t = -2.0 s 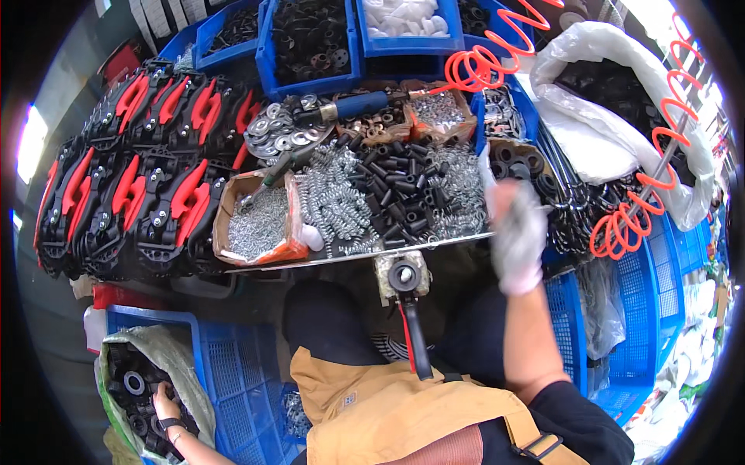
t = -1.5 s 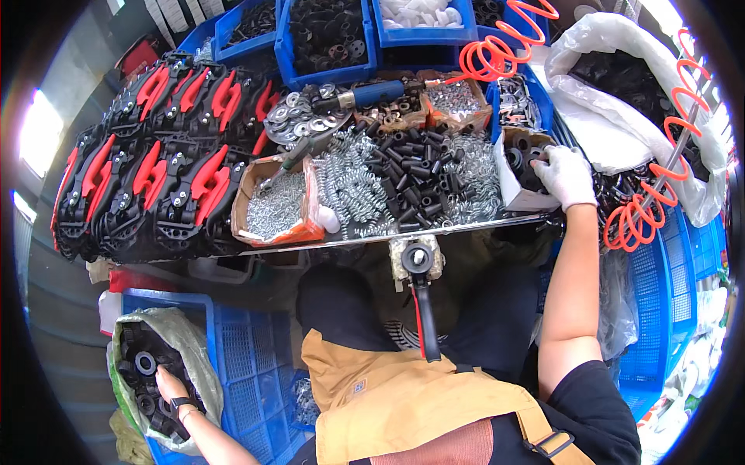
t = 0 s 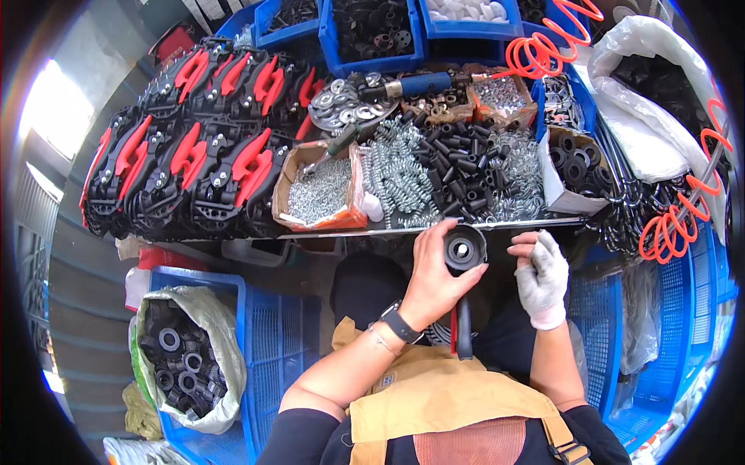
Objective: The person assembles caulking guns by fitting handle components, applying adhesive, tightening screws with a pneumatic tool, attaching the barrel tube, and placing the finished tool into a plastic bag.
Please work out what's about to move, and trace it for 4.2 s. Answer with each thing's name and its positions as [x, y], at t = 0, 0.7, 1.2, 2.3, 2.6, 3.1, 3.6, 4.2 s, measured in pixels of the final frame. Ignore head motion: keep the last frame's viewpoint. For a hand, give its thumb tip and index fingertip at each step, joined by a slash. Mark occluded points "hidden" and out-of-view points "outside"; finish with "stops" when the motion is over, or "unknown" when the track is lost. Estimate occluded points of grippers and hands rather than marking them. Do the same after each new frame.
black flanged threaded plug: hidden hidden [375, 40] [463, 284] [463, 283] [464, 285] [448, 280] hidden
small white glue bottle: [372, 207] [388, 207] [500, 197] [502, 268] [503, 269] [498, 275] [391, 208] [379, 208]
left hand: [480, 270]/[455, 220] [368, 39]/[369, 33] [370, 28]/[369, 33] [470, 312]/[457, 267] [470, 308]/[452, 266] [456, 287]/[457, 277] [439, 282]/[440, 264] [470, 271]/[476, 236]
right hand: [524, 257]/[515, 248] [399, 218]/[388, 191] [489, 212]/[496, 189] [511, 268]/[506, 263] [513, 268]/[508, 264] [510, 274]/[504, 271] [403, 222]/[397, 200] [415, 99]/[410, 75]

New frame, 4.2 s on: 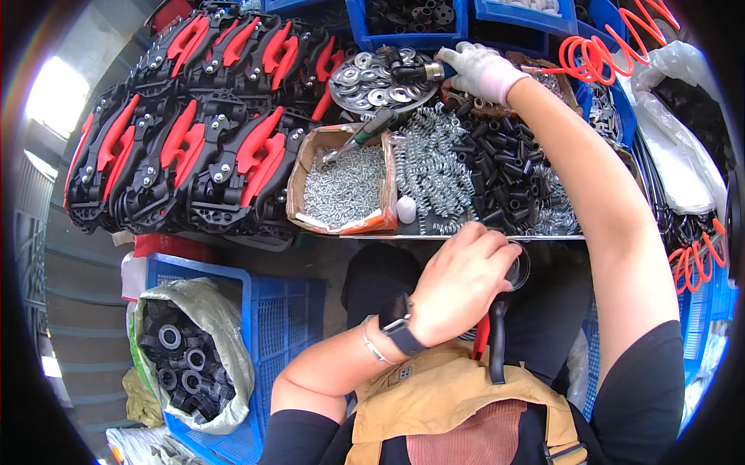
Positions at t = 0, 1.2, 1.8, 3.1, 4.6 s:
blue pneumatic ratchet wrench: [452, 70] [573, 287] [579, 280] [577, 266] [460, 74]
left hand: [502, 287]/[513, 251] [526, 286]/[499, 243] [536, 283]/[499, 244] [523, 293]/[504, 240] [516, 272]/[511, 237]
right hand: [445, 83]/[441, 55] [567, 312]/[567, 273] [565, 301]/[568, 271] [567, 295]/[563, 250] [544, 217]/[546, 212]

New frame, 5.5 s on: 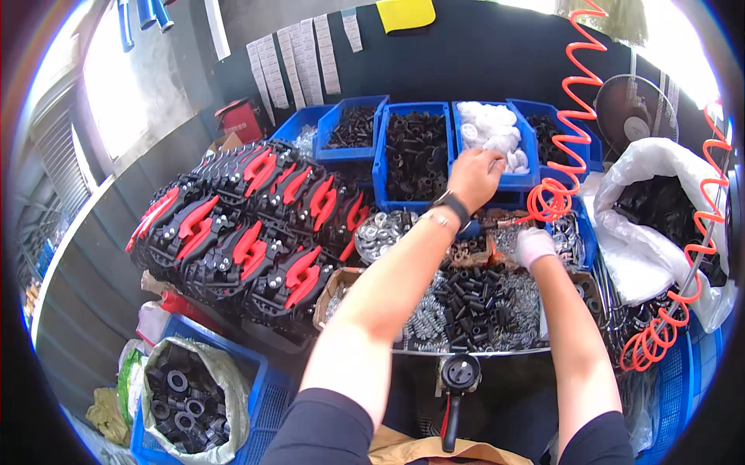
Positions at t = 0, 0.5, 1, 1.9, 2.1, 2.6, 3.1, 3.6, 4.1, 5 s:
white plastic plunger disc: hidden hidden hidden [328, 192] hidden hidden hidden hidden hidden [427, 364]
large silver washer: hidden hidden hidden hidden hidden hidden [372, 231] [374, 221] [396, 224] [459, 371]
left hand: [502, 167]/[499, 164] [496, 151]/[488, 152] [504, 163]/[503, 157] [316, 190]/[319, 180] [343, 203]/[347, 213] [357, 231]/[352, 227] [370, 223]/[364, 221] [369, 214]/[362, 215] [388, 220]/[382, 225] [446, 364]/[435, 359]
right hand: [516, 248]/[522, 248] [508, 246]/[508, 246] [488, 298]/[488, 291] [470, 370]/[464, 363] [471, 369]/[463, 364] [467, 371]/[470, 360] [462, 374]/[475, 361] [506, 364]/[481, 360] [483, 360]/[481, 362] [498, 243]/[493, 238]

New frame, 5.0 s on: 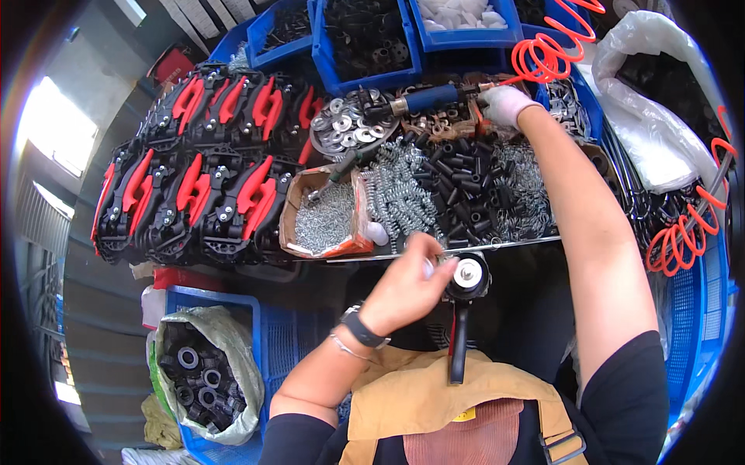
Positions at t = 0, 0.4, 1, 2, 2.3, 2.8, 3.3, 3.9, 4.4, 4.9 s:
black caulking gun with red handle: [462, 303] [462, 303] [462, 303] [462, 303] [462, 303] [444, 333] [385, 174] [329, 217] [433, 239] [532, 275]
black ribbed barrel collar: [467, 280] hidden hidden hidden hidden hidden [338, 133] [263, 172] [365, 215] [498, 246]
white plastic plunger disc: [428, 269] [471, 269] [470, 268] [475, 266] [473, 273] [474, 287] [320, 106] [117, 99] [148, 203] [297, 120]
left hand: [451, 266]/[437, 260] [494, 286]/[475, 245] [480, 290]/[460, 251] [470, 274]/[441, 219] [471, 278]/[440, 222] [482, 327]/[462, 249] [374, 276]/[363, 214] [397, 254]/[361, 241] [463, 282]/[463, 290] [507, 329]/[507, 333]
right hand: [491, 114]/[483, 109] [495, 110]/[493, 107] [491, 290]/[477, 271] [468, 316]/[464, 258] [490, 288]/[466, 283] [501, 273]/[500, 255] [542, 315]/[546, 312] [522, 332]/[512, 318] [654, 107]/[666, 112] [541, 295]/[571, 282]

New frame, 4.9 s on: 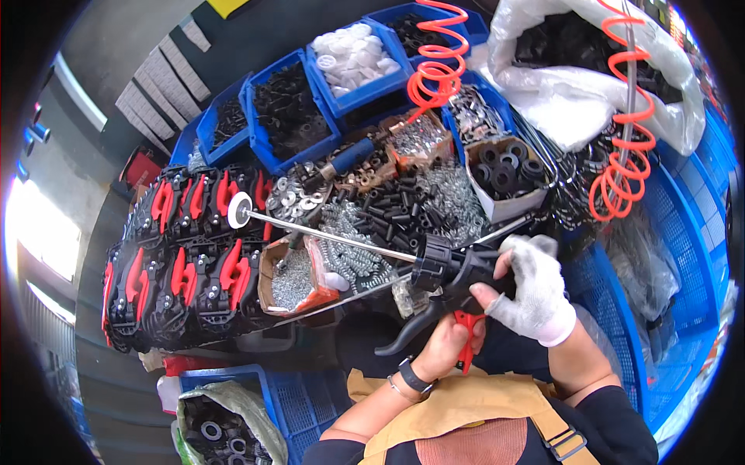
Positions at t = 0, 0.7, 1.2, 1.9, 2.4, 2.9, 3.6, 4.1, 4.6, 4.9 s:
black caulking gun with red handle: [468, 276] [501, 325] [483, 337] [477, 304] [432, 321] [401, 289] stops
black ribbed barrel collar: [432, 262] [473, 329] [452, 326] [445, 296] [409, 331] [383, 257] stops
white plastic plunger disc: [240, 210] [494, 294] [465, 163] [303, 234] [168, 320] [309, 163] [303, 175] stops
black plastic side cover: [483, 267] [473, 342] hidden hidden hidden hidden hidden hidden hidden hidden
black plastic side cover: hidden hidden hidden [586, 319] [488, 310] [401, 294] stops
black pneumatic screwdriver: hidden hidden [589, 245] hidden hidden [591, 238] [625, 291] [589, 327] [365, 373] [371, 365]
left hand: [462, 329]/[478, 334] [463, 364]/[477, 339] [447, 361]/[447, 316] [409, 325]/[451, 290] [454, 337]/[445, 293] [395, 266]/[383, 284] [267, 254]/[271, 250] [321, 272]/[326, 263] [402, 340]/[419, 343] [413, 346]/[423, 341]
right hand: [481, 290]/[504, 269] [493, 369]/[502, 354] [565, 366]/[575, 355] [562, 350]/[562, 338] [459, 305]/[462, 282] [578, 235]/[602, 224] [616, 297]/[640, 282] [634, 306]/[634, 216] [443, 382]/[489, 287] [466, 375]/[512, 263]

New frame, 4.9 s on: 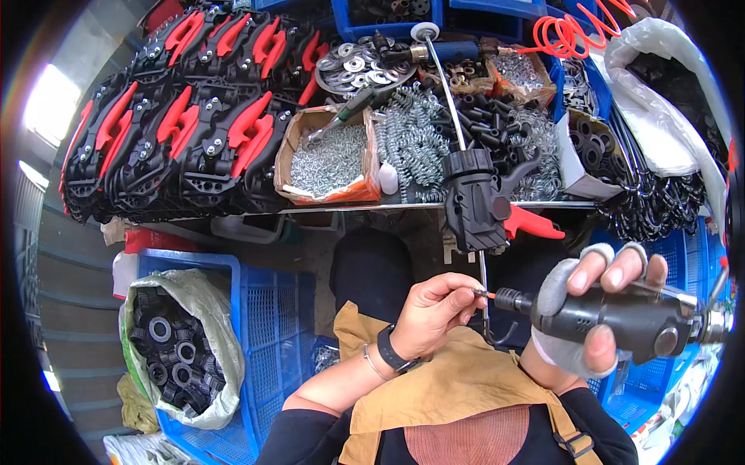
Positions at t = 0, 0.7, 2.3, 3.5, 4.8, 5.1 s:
white plastic plunger disc: [425, 31] [402, 27] [431, 11] [439, 31] [421, 32] [427, 31]
black pneumatic screwdriver: [615, 321] [508, 138] [586, 117] [654, 303] [560, 241] [631, 277]
left hand: [466, 289]/[476, 285] [450, 224]/[449, 220] [446, 215]/[457, 215] [478, 290]/[490, 275] [475, 207]/[465, 236] [448, 194]/[420, 215]
right hand: [604, 347]/[667, 241] [518, 175]/[562, 95] [559, 152]/[583, 98] [635, 354]/[680, 226] [528, 273]/[572, 199] [607, 271]/[641, 195]

